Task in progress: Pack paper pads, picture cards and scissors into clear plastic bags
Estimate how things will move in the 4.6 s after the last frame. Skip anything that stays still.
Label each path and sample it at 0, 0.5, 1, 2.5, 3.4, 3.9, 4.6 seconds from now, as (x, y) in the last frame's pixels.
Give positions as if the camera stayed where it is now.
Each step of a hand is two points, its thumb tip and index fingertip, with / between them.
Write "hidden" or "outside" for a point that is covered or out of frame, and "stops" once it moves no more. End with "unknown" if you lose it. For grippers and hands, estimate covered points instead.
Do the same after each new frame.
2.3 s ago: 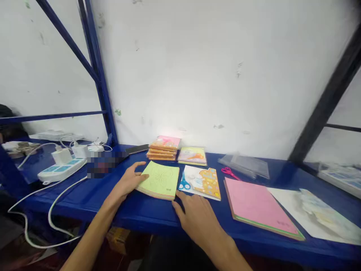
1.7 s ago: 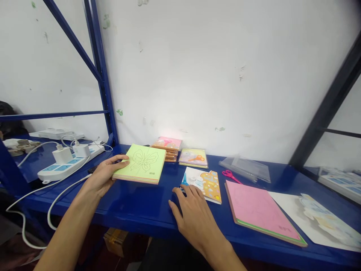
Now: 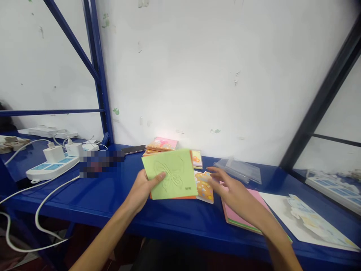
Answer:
green butterfly paper pad: (170, 175) (155, 167) (172, 178) (183, 179) (185, 181) (158, 162) (149, 159)
orange rabbit picture card: (204, 187) (199, 178) (206, 178) (197, 190) (198, 190) (175, 166) (167, 162)
clear plastic bag: (234, 169) (234, 169) (234, 169) (234, 169) (234, 169) (234, 169) (242, 164)
left hand: (167, 172)/(167, 164) (155, 166)/(155, 161) (168, 174)/(169, 171) (182, 181)/(172, 167) (188, 190)/(183, 176) (166, 168)/(162, 160) (157, 164)/(153, 153)
right hand: (208, 179)/(206, 169) (212, 178)/(208, 166) (226, 167)/(221, 162) (196, 191)/(191, 186) (198, 180)/(198, 164) (234, 161)/(228, 163) (265, 153)/(264, 162)

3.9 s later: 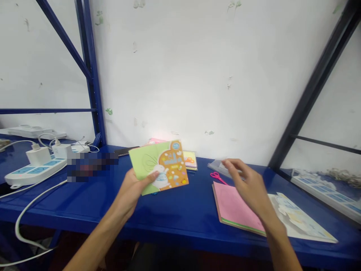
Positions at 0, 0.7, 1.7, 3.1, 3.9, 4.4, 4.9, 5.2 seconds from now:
green butterfly paper pad: (153, 164) (145, 162) (143, 163) (149, 167) (155, 166) (178, 161) (168, 150) (145, 141)
orange rabbit picture card: (170, 169) (163, 165) (161, 166) (164, 177) (173, 171) (168, 179) (159, 167) (136, 157)
clear plastic bag: (219, 166) (235, 166) (202, 170) (210, 179) (204, 175) (170, 220) (156, 213) (138, 195)
left hand: (161, 171)/(157, 162) (153, 167)/(149, 155) (148, 167)/(150, 157) (153, 171)/(151, 161) (151, 172)/(150, 159) (151, 168)/(114, 133) (155, 170)/(158, 153) (129, 160)/(135, 143)
right hand: (228, 163)/(222, 165) (256, 155)/(256, 164) (221, 173)/(222, 178) (229, 165)/(217, 163) (210, 172)/(232, 146) (185, 187)/(181, 188) (175, 175)/(171, 169) (152, 163)/(151, 151)

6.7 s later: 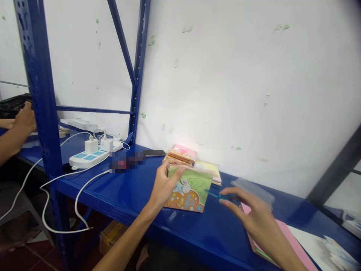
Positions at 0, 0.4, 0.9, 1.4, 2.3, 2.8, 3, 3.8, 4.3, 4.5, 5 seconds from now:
green butterfly paper pad: (189, 186) (188, 186) (190, 187) (190, 187) (192, 187) (200, 197) (200, 197) (203, 201) (197, 197) (194, 188) (182, 150)
orange rabbit picture card: (183, 198) (184, 197) (185, 199) (185, 199) (187, 199) (195, 208) (196, 209) (197, 212) (193, 211) (191, 200) (180, 151)
clear plastic bag: (187, 189) (187, 188) (188, 189) (188, 189) (190, 189) (199, 199) (200, 200) (201, 203) (195, 201) (193, 191) (181, 150)
blue scissors: (221, 196) (212, 172) (200, 174) (202, 173) (182, 198) (189, 207) (189, 207) (191, 210) (186, 209) (185, 199) (178, 149)
left hand: (185, 168)/(181, 166) (186, 173)/(181, 165) (189, 176)/(184, 164) (189, 175)/(185, 165) (189, 175)/(185, 165) (194, 177)/(188, 171) (193, 177)/(188, 172) (194, 178)/(192, 170) (187, 172)/(186, 172) (179, 163)/(183, 167) (158, 163)/(160, 163)
right hand: (223, 199)/(222, 195) (216, 174)/(216, 162) (204, 174)/(198, 164) (208, 170)/(201, 160) (214, 176)/(209, 173) (223, 187)/(219, 189) (223, 189)/(219, 191) (227, 187)/(220, 191) (211, 187)/(210, 181) (207, 176)/(204, 170) (191, 148)/(192, 146)

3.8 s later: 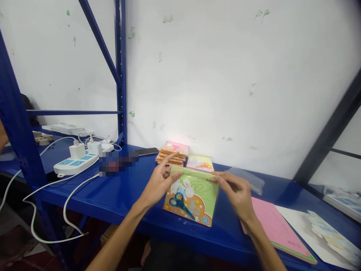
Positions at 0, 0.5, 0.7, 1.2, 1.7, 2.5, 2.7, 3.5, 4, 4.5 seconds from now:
green butterfly paper pad: (193, 193) (188, 191) (184, 183) (173, 145) (179, 143) stops
orange rabbit picture card: (187, 205) (184, 204) (182, 195) (171, 147) (174, 144) stops
clear plastic bag: (192, 196) (187, 195) (184, 185) (173, 146) (176, 143) stops
blue scissors: (181, 204) (178, 203) (177, 194) (171, 146) stops
pink car paper pad: (276, 227) (276, 227) (276, 227) (276, 227) (276, 227) (278, 219) (277, 217) (273, 216) (241, 192) (238, 194)
left hand: (183, 172)/(182, 165) (177, 167)/(177, 167) (169, 160)/(174, 163) (148, 162)/(151, 161) (168, 171)/(169, 172) (258, 195)/(252, 192) (247, 184)/(246, 187) (251, 199)/(245, 187) (213, 187)/(204, 172) (218, 194)/(214, 185)
right hand: (217, 178)/(210, 182) (201, 180)/(200, 173) (197, 169)/(195, 164) (183, 143)/(184, 141) (238, 161)/(237, 166) (292, 230)/(302, 246) (292, 231)/(302, 246) (286, 227)/(292, 239) (237, 189)/(232, 178) (279, 188)/(273, 183)

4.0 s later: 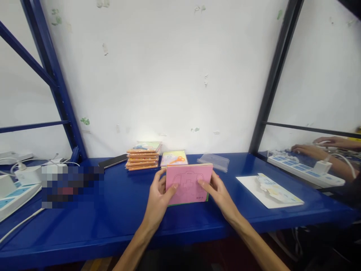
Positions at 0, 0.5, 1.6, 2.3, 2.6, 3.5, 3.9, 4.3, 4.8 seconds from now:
pink car paper pad: (188, 184) (191, 184) (184, 188) (182, 185) (183, 185) (183, 182) (180, 180) (152, 167) (171, 182)
pale blue rabbit picture card: (270, 190) (270, 190) (233, 177) (195, 193) (194, 190) (195, 188) (192, 185) (166, 168) (181, 192)
clear plastic bag: (214, 162) (214, 162) (214, 162) (214, 162) (214, 162) (215, 159) (236, 165) (201, 212) (201, 227)
left hand: (179, 182)/(172, 169) (186, 186)/(184, 178) (179, 185)/(179, 181) (180, 185)/(177, 177) (181, 186)/(161, 168) (181, 186)/(177, 182) (179, 184)/(175, 178) (154, 171)/(151, 164) (173, 186)/(167, 174)
right hand: (200, 177)/(197, 167) (233, 165)/(230, 162) (242, 171)/(232, 163) (199, 191)/(195, 184) (198, 187)/(193, 180) (221, 165)/(224, 166) (232, 162)/(238, 168) (206, 180)/(207, 187) (202, 206)/(206, 197)

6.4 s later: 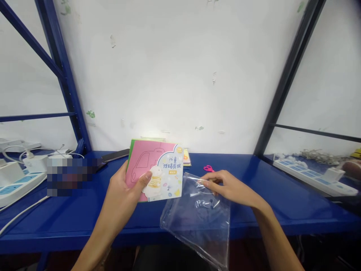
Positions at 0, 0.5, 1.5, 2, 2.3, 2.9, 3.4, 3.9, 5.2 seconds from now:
pink car paper pad: (151, 167) (157, 173) (159, 181) (175, 184) (177, 184) (195, 152) (190, 160) (179, 184) (176, 185)
pale blue rabbit picture card: (167, 178) (172, 185) (172, 196) (191, 192) (185, 197) (188, 176) (180, 179) (173, 196) (173, 197)
clear plastic bag: (199, 218) (202, 212) (207, 210) (205, 211) (205, 215) (194, 219) (178, 205) (177, 189) (176, 189)
pink scissors: (209, 169) (209, 169) (209, 169) (209, 169) (209, 169) (209, 169) (209, 169) (209, 169) (191, 176)
left hand: (155, 170)/(148, 161) (160, 174)/(157, 163) (160, 182)/(161, 167) (157, 192)/(161, 181) (159, 190)/(162, 177) (171, 187)/(143, 150) (169, 183)/(173, 167) (165, 177)/(164, 162) (164, 170)/(166, 165)
right hand: (201, 183)/(200, 191) (208, 175)/(201, 178) (210, 175)/(202, 174) (205, 192)/(200, 187) (205, 198)/(203, 197) (209, 180)/(202, 177) (198, 175)/(195, 174) (188, 178)/(183, 168) (205, 173)/(197, 174)

